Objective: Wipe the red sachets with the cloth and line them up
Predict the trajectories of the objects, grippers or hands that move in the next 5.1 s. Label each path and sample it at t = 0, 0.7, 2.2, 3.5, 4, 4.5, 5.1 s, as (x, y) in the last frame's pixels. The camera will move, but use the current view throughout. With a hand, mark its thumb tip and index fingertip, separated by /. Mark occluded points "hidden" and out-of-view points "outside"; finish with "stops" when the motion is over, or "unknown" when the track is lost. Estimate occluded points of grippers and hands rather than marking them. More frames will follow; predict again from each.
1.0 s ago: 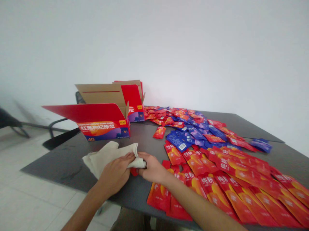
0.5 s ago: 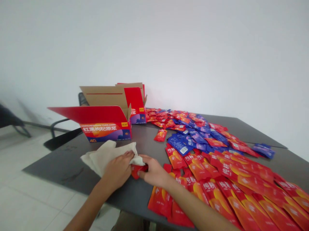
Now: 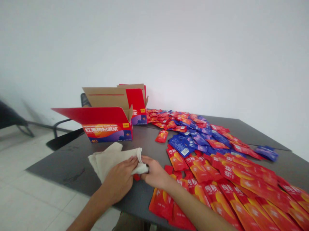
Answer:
off-white cloth: (113, 161) (109, 156) (114, 167) (107, 157) (93, 155) (93, 156) (103, 158)
red sachet: (137, 175) (138, 170) (130, 162) (137, 170) (132, 163) (131, 168) (130, 174)
left hand: (128, 172)/(139, 160) (126, 164)/(134, 155) (131, 175)/(142, 162) (123, 165)/(132, 155) (108, 166)/(118, 156) (107, 166)/(118, 155) (119, 166)/(131, 155)
right hand: (142, 174)/(131, 165) (141, 173)/(132, 163) (142, 175)/(130, 165) (142, 174)/(133, 161) (131, 176)/(134, 162) unknown

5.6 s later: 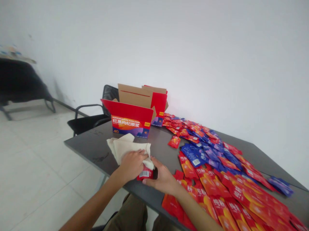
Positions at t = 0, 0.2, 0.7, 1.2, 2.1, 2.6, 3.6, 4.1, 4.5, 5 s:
off-white cloth: (127, 150) (129, 158) (128, 161) (126, 160) (126, 158) (125, 151) (126, 151) (126, 152) (126, 158) (125, 152)
red sachet: (146, 171) (146, 161) (146, 162) (147, 162) (143, 178) (147, 172) (146, 172) (147, 177) (143, 180) (148, 176)
left hand: (141, 164)/(149, 158) (142, 176)/(152, 167) (137, 177)/(149, 168) (136, 177)/(148, 168) (136, 174)/(148, 165) (137, 169)/(147, 160) (138, 166)/(147, 158) (136, 166)/(147, 157) (136, 173)/(148, 162) (137, 171)/(146, 161)

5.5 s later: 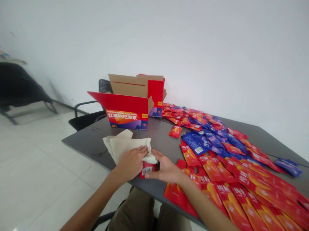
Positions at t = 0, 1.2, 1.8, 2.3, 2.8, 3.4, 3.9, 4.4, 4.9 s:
off-white cloth: (126, 146) (125, 146) (126, 150) (127, 157) (125, 157) (124, 147) (125, 152) (125, 156) (125, 158)
red sachet: (148, 168) (149, 168) (148, 170) (147, 154) (146, 153) (148, 168) (147, 162) (147, 157) (147, 152)
left hand: (139, 163)/(149, 153) (139, 163)/(150, 153) (139, 166)/(150, 156) (139, 173)/(151, 161) (139, 173)/(152, 161) (138, 164)/(149, 154) (139, 170)/(150, 158) (138, 172)/(150, 160) (139, 174)/(151, 162)
right hand: (144, 179)/(144, 151) (144, 181)/(143, 153) (145, 182)/(143, 154) (145, 183)/(141, 157) (145, 183)/(141, 157) (144, 181)/(143, 153) (144, 182)/(142, 155) (145, 183)/(141, 155) (145, 184)/(141, 159)

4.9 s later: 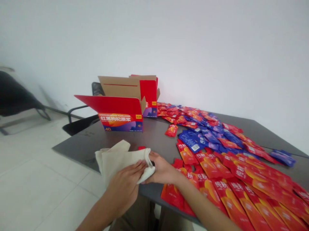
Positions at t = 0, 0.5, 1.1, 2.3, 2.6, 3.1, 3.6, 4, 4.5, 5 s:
off-white cloth: (120, 161) (120, 157) (118, 158) (116, 156) (101, 150) (99, 149) (97, 149) (100, 149) stops
red sachet: (142, 154) hidden hidden (141, 174) (145, 163) (144, 151) (155, 144) (196, 154) (262, 169) (262, 169)
left hand: (135, 177)/(148, 164) (136, 173)/(147, 161) (134, 172)/(145, 159) (129, 169)/(142, 157) (117, 156)/(127, 146) (119, 155)/(127, 146) (120, 154)/(127, 146) stops
right hand: (141, 187)/(137, 161) (141, 184)/(138, 157) (140, 185)/(137, 157) (141, 186)/(139, 153) (139, 179)/(145, 149) (136, 168)/(137, 157) (156, 151)/(156, 150) unknown

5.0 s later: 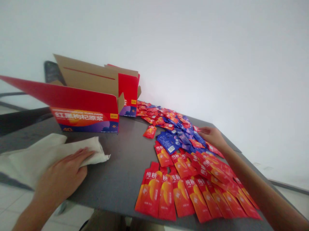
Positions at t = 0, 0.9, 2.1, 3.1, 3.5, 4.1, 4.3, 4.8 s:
red sachet: hidden hidden (172, 116) (121, 145) (127, 152) (127, 152) (123, 151) (118, 151)
red sachet: hidden hidden (177, 119) (126, 143) (132, 138) (134, 144) (139, 145) (139, 145)
right hand: (199, 132)/(197, 130) (166, 127)/(166, 125) (171, 118)/(172, 117) (118, 148)/(125, 143) (130, 143)/(130, 137) (133, 145)/(132, 139) (122, 160)/(121, 152) (111, 165)/(114, 153)

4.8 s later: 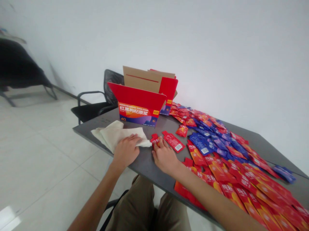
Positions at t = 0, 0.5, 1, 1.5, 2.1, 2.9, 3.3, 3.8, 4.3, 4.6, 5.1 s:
off-white cloth: (119, 136) (135, 139) (139, 137) (141, 138) (139, 137) (140, 146) (140, 145) (140, 146) (139, 140) stops
red sachet: (156, 142) (159, 151) (159, 154) (159, 157) (159, 155) (155, 143) (156, 142) (156, 141) (158, 156) hidden hidden
left hand: (134, 146)/(142, 138) (151, 148)/(159, 140) (156, 148)/(163, 145) (157, 151)/(165, 147) (155, 150)/(161, 142) (156, 160)/(164, 152) (156, 158)/(163, 151) (157, 159)/(165, 151) (155, 153)/(163, 147) (156, 158)/(164, 149) (156, 156)/(164, 149)
right hand: (154, 151)/(155, 142) (158, 157)/(157, 149) (157, 157)/(158, 147) (159, 156)/(158, 149) (157, 163)/(157, 144) (158, 165)/(156, 149) (157, 164)/(156, 150) (158, 166)/(156, 149) (158, 160)/(155, 149) stops

